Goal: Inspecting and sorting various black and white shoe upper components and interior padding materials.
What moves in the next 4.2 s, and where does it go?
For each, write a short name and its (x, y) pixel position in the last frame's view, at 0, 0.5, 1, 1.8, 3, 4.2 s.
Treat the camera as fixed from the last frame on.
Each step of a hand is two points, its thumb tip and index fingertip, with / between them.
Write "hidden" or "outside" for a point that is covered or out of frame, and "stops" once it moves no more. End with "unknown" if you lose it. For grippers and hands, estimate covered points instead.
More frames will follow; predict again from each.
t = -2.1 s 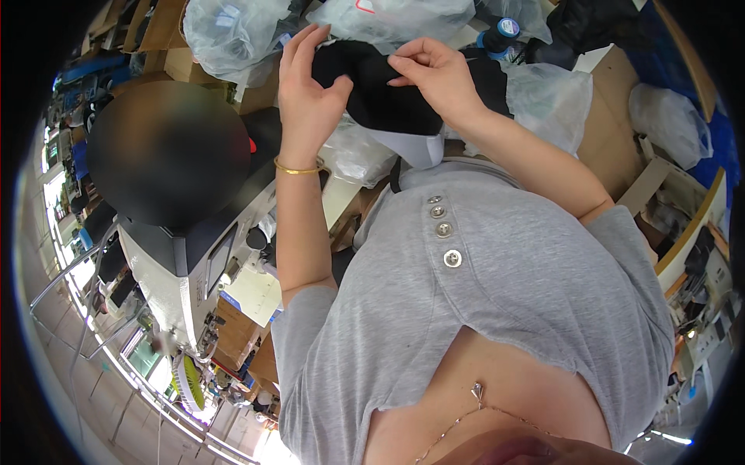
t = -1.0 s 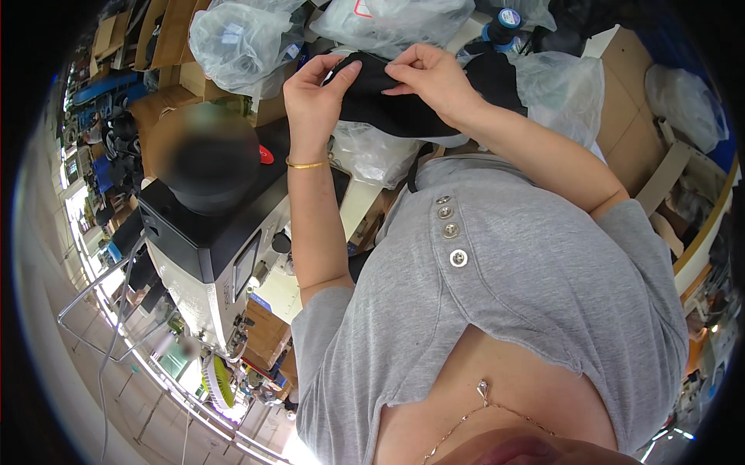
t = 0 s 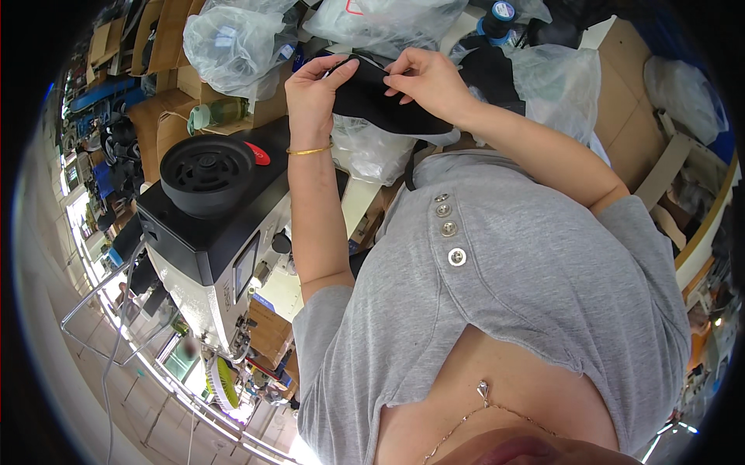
curved black fabric panel: hidden hidden hidden (497, 89) (502, 90) (507, 108)
right hand: (387, 79)/(391, 77) (395, 69)/(395, 55) (386, 77)/(386, 66) (502, 59)/(503, 49) (507, 42)/(501, 42) (529, 115)/(527, 102)

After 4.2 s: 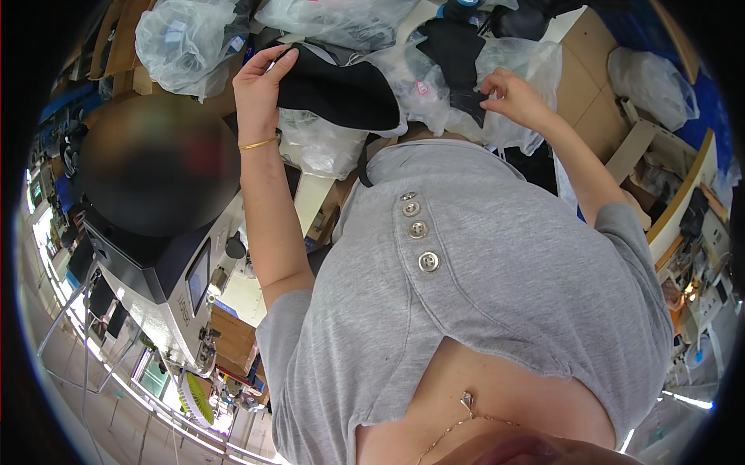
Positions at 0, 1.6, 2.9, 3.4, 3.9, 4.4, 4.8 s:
black and white shoe upper: (340, 92) (342, 89) (343, 87) (345, 87) (355, 89) (360, 90) (332, 73)
curved black fabric panel: (466, 95) (407, 45) (408, 44) (453, 31) (500, 20) (487, 35) (485, 40)
left hand: (294, 54)/(289, 47) (305, 47)/(303, 38) (308, 42)/(305, 35) (307, 43)/(305, 37) (326, 46)/(313, 24) (333, 46)/(329, 35) (343, 33)/(345, 29)
right hand: (488, 102)/(487, 89) (407, 30)/(397, 26) (406, 25)/(399, 26) (475, 5)/outside (522, 24)/(515, 20) (506, 35)/(498, 28) (499, 42)/(492, 34)

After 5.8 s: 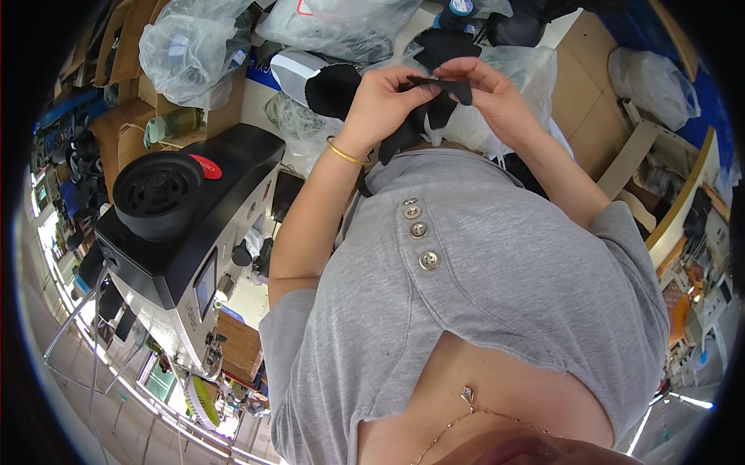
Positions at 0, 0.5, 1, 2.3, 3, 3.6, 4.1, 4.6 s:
curved black fabric panel: (442, 93) (438, 101) (460, 93) hidden hidden hidden hidden hidden
black shoe tongue with label: (402, 131) (389, 141) (395, 136) (375, 92) (380, 95) (398, 106) (398, 123) (398, 124)
bunch of black padding pieces: (445, 48) (445, 48) (445, 48) (448, 62) (434, 74) (437, 73) (413, 94) (416, 98)
left hand: (435, 91)/(437, 83) (431, 108)/(433, 103) (422, 100)/(418, 85) (372, 76)/(381, 69) (372, 81)/(379, 75) (394, 88)/(404, 84) (411, 91)/(412, 87) (406, 94)/(406, 90)
right hand: (456, 87)/(443, 72) (442, 68)/(439, 69) (475, 89)/(472, 82) (460, 69)/(474, 55) (454, 79)/(449, 63) (447, 68)/(438, 65) (427, 90)/(433, 73) (447, 58)/(452, 47)

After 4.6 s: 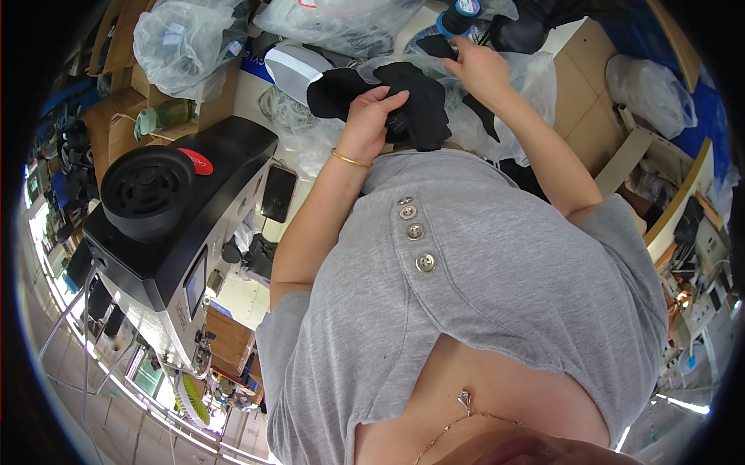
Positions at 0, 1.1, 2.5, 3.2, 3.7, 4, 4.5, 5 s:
black shoe tongue with label: (396, 122) (400, 116) (398, 110) (385, 103) (385, 104) (385, 103) (385, 98) (381, 98)
bunch of black padding pieces: (419, 99) (422, 92) (422, 80) (440, 76) (440, 77) (437, 77) (429, 70) (464, 63)
small black fabric strip: (438, 46) (454, 36) (431, 27) stops
left hand: (406, 92)/(405, 87) (407, 85)/(410, 80) (396, 76)/(405, 69) (378, 92)/(378, 88) (376, 92)/(377, 88) (374, 92)/(375, 87) (372, 92)/(375, 85) (381, 104)/(382, 83)
right hand: (449, 57)/(454, 46) (458, 42)/(460, 30) (453, 44)/(436, 66) (455, 68)/(458, 67) (448, 56)/(459, 54) (445, 69)/(464, 64) (432, 67)/(445, 58) (466, 48)/(470, 41)

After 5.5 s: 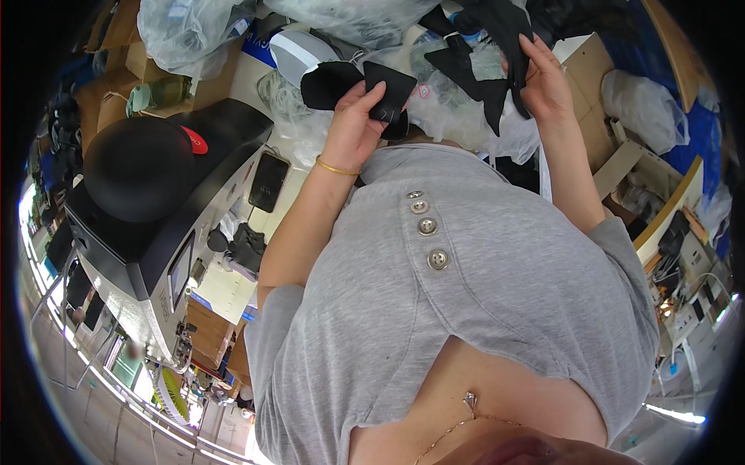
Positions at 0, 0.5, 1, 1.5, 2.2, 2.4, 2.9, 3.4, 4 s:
black shoe tongue with label: (390, 92) (410, 83) hidden hidden hidden hidden hidden hidden hidden
bunch of black padding pieces: (503, 29) (439, 67) (421, 85) (427, 72) (423, 74) (426, 71) (425, 66) (411, 95) (375, 99)
pointed black fabric panel: (477, 85) (477, 85) (477, 85) (477, 85) (477, 85) (477, 85) (477, 85) (477, 85) (464, 74)
left hand: (381, 85)/(391, 79) (427, 85)/(432, 76) (430, 94)/(427, 82) (414, 78)/(415, 68) (410, 77)/(409, 63) (388, 69)/(401, 60) (421, 106)/(417, 57) (399, 91)/(408, 80) (373, 105)/(393, 85)
right hand: (523, 41)/(516, 30) (455, 50)/(449, 43) (506, 38)/(502, 28) (463, 58)/(457, 52) (458, 66)/(449, 60) (459, 65)/(452, 58) (455, 58)/(449, 54) (421, 97)/(426, 88) (461, 72)/(468, 69)

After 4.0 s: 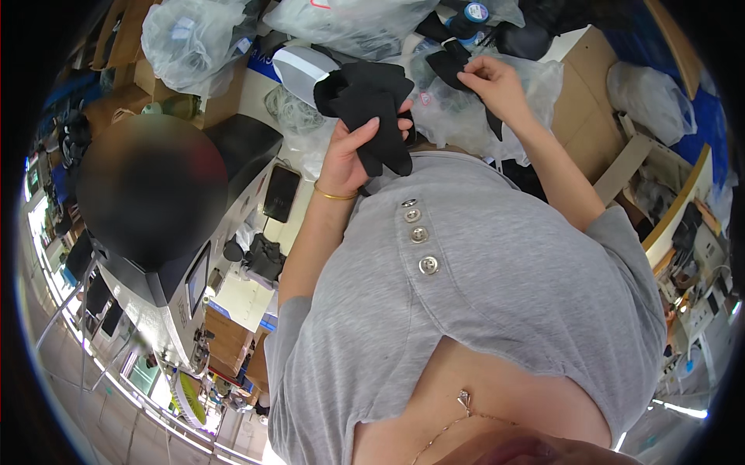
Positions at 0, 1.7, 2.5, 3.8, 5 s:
bunch of black padding pieces: (375, 110) (426, 140) (402, 126) (414, 115) (387, 102)
pointed black fabric panel: (462, 79) (426, 109) hidden hidden (450, 96)
left hand: (373, 117)/(392, 96) (436, 123)/(447, 105) (410, 139)/(428, 121) (418, 111)/(444, 108) (395, 101)/(403, 88)
right hand: (460, 77)/(467, 73) (428, 111)/(427, 109) (479, 74)/(477, 67) (425, 88)/(417, 58) (465, 73)/(464, 74)

